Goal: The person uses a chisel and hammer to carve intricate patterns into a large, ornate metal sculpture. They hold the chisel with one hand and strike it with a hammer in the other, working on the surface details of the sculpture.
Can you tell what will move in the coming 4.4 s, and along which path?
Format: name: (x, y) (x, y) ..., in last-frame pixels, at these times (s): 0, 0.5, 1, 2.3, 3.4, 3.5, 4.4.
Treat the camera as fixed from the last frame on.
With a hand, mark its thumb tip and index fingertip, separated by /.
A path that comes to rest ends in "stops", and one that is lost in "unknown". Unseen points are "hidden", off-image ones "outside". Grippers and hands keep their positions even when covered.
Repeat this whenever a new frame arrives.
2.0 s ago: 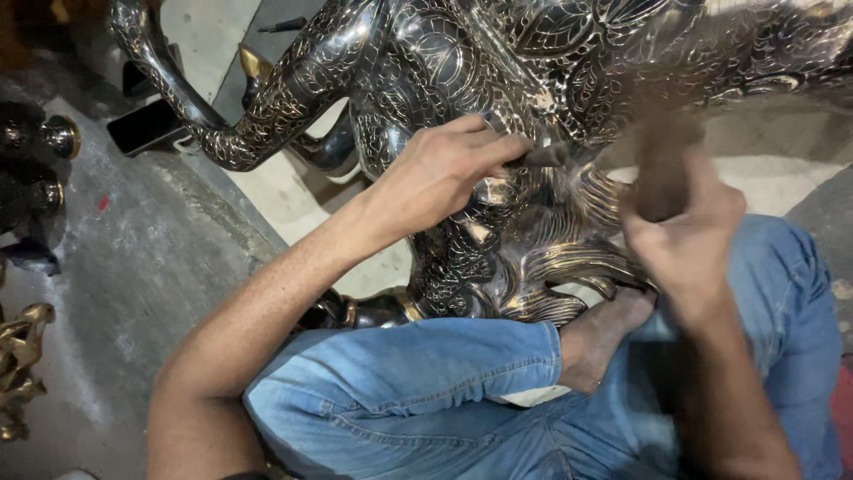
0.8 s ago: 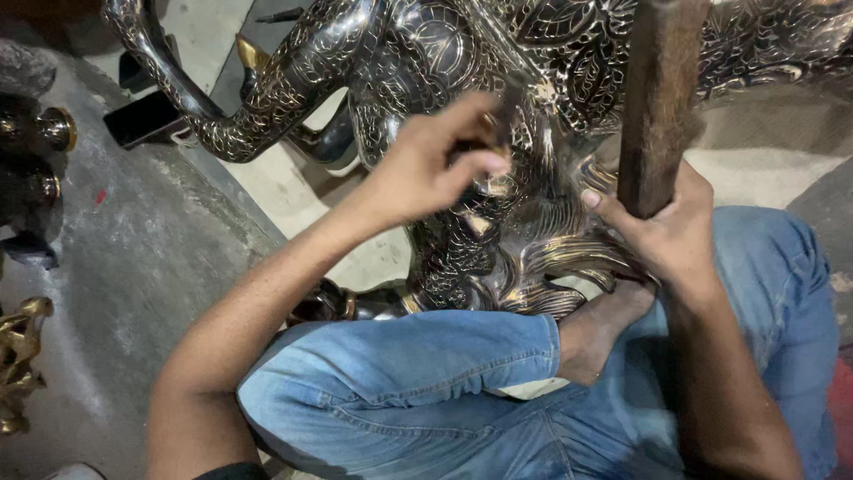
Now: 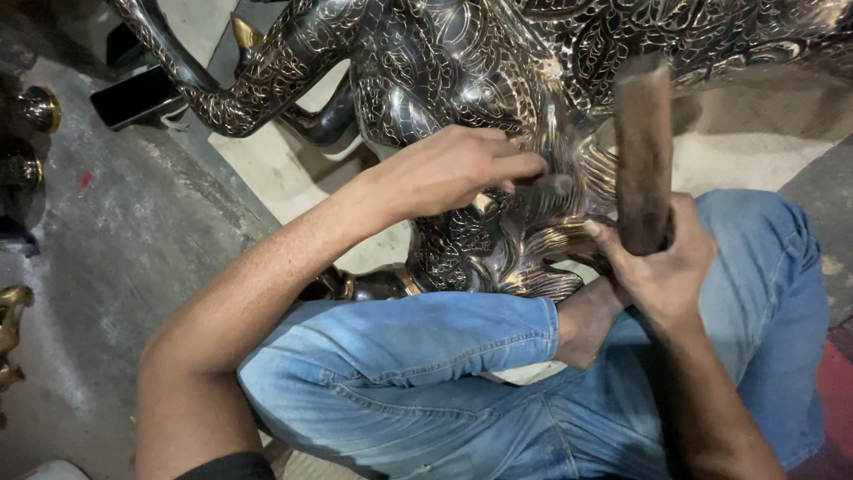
small metal chisel: (544, 181) (546, 200) (543, 201) (299, 334) (583, 184) (590, 192) (598, 204)
wooden mallet stick: (644, 157) (657, 248) (652, 253) (611, 119) (747, 222) (775, 246) (799, 262)
left hand: (500, 187)/(545, 164) (498, 181)/(547, 178) (506, 175)/(554, 178) (334, 331)/(313, 318) (538, 178)/(581, 158) (538, 179)/(585, 167) (554, 176)/(591, 170)
right hand: (593, 224)/(643, 207) (619, 207)/(650, 201) (632, 193)/(671, 180) (564, 194)/(580, 149) (645, 245)/(681, 233) (660, 241)/(705, 221) (715, 227)/(752, 216)

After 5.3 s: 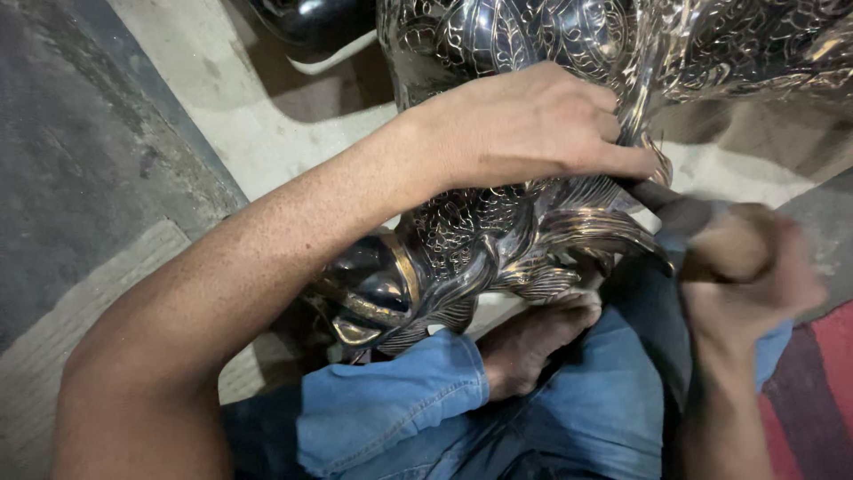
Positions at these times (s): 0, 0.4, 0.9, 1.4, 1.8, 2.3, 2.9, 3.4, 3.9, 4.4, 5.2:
small metal chisel: (653, 196) (639, 203) (629, 200) (628, 196) (645, 130) (640, 170) (631, 185) (638, 185) (630, 188) stops
wooden mallet stick: (726, 247) (706, 237) (791, 288) (788, 303) (776, 208) (749, 216) (700, 196) (791, 261) (744, 256) (704, 217) (707, 236)
left hand: (597, 153)/(660, 156) (588, 159)/(641, 160) (574, 161)/(628, 167) (570, 157)/(622, 162) (572, 130)/(655, 99) (579, 137)/(646, 142) (580, 150)/(643, 157) (581, 155)/(639, 159) (575, 152)/(635, 156) (567, 141)/(637, 150) (560, 138)/(632, 151)
right hand: (697, 238)/(749, 231) (693, 229)/(740, 214) (699, 226)/(758, 214) (704, 221)/(763, 216) (676, 228)/(708, 219) (655, 232)/(690, 226) (673, 220)/(707, 223) (687, 220)/(754, 214) (698, 224)/(720, 219) (677, 228)/(723, 217) (680, 229)/(713, 206)

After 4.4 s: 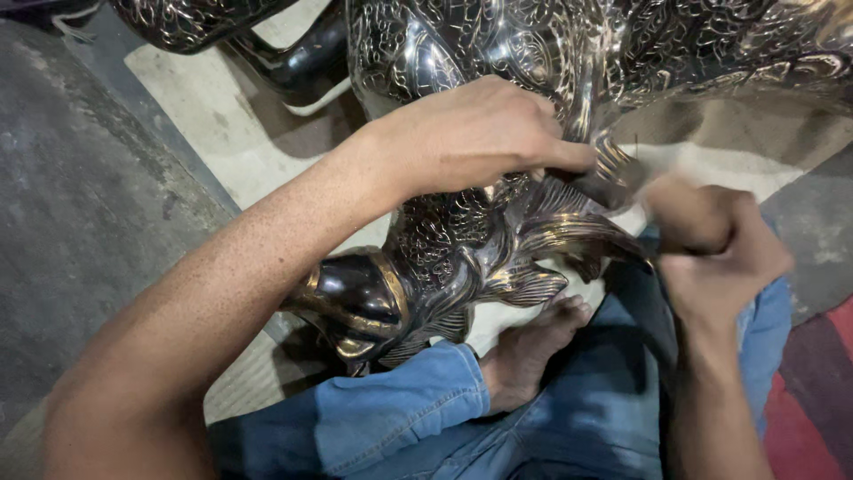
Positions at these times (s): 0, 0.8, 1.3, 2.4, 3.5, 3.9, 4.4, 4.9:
small metal chisel: (596, 188) (594, 191) (591, 180) (597, 154) (592, 164) (587, 163) (591, 160) (589, 154)
wooden mallet stick: (686, 213) (691, 231) (689, 190) (713, 162) (734, 231) (650, 184) (700, 209) (703, 242)
left hand: (530, 154)/(595, 156) (525, 151)/(591, 157) (531, 148)/(588, 152) (531, 137)/(593, 136) (531, 139)/(605, 143) (529, 140)/(592, 146) (528, 136)/(595, 141) (519, 133)/(593, 136)
right hand: (663, 227)/(703, 212) (665, 227)/(692, 202) (667, 221)/(693, 218) (632, 215)/(678, 190) (631, 234)/(696, 203) (609, 236)/(658, 213) (627, 242)/(688, 205) (633, 235)/(685, 221)

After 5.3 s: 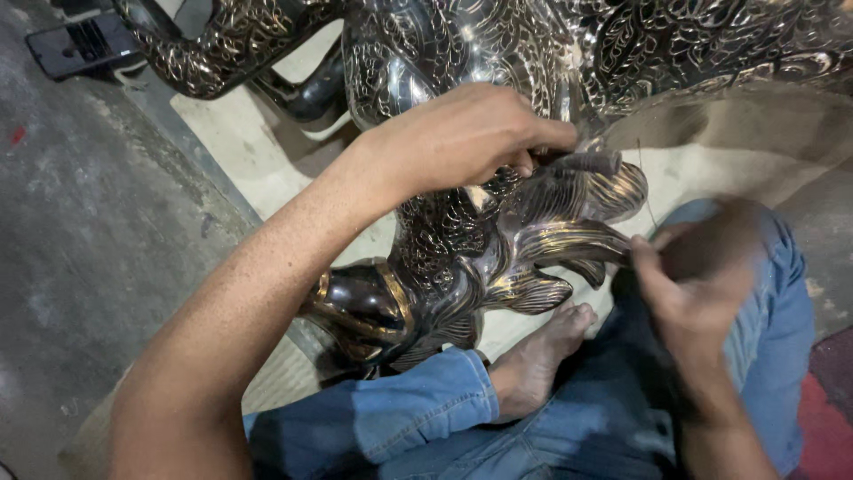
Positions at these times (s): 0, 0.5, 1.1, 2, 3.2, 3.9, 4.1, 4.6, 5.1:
small metal chisel: (578, 160) (578, 140) (534, 135) (546, 156) (526, 92) (534, 88) (531, 91) stops
wooden mallet stick: (713, 243) (651, 187) (758, 230) (721, 208) (688, 214) (676, 86) (672, 75) (597, 68) (712, 60)
left hand: (500, 146)/(579, 138) (529, 149)/(559, 129) (507, 164)/(532, 121) (503, 157)/(548, 138) (506, 133)/(512, 85) (514, 128)/(525, 75) (512, 128)/(523, 70) (508, 129)/(522, 73) (496, 129)/(526, 74)
right hand: (633, 243)/(707, 203) (619, 252)/(664, 199) (678, 293)/(714, 287) (650, 261)/(753, 230) (640, 280)/(671, 267) (653, 165)/(710, 106) (654, 163)/(682, 64) (655, 157)/(666, 51) (661, 150)/(672, 60)

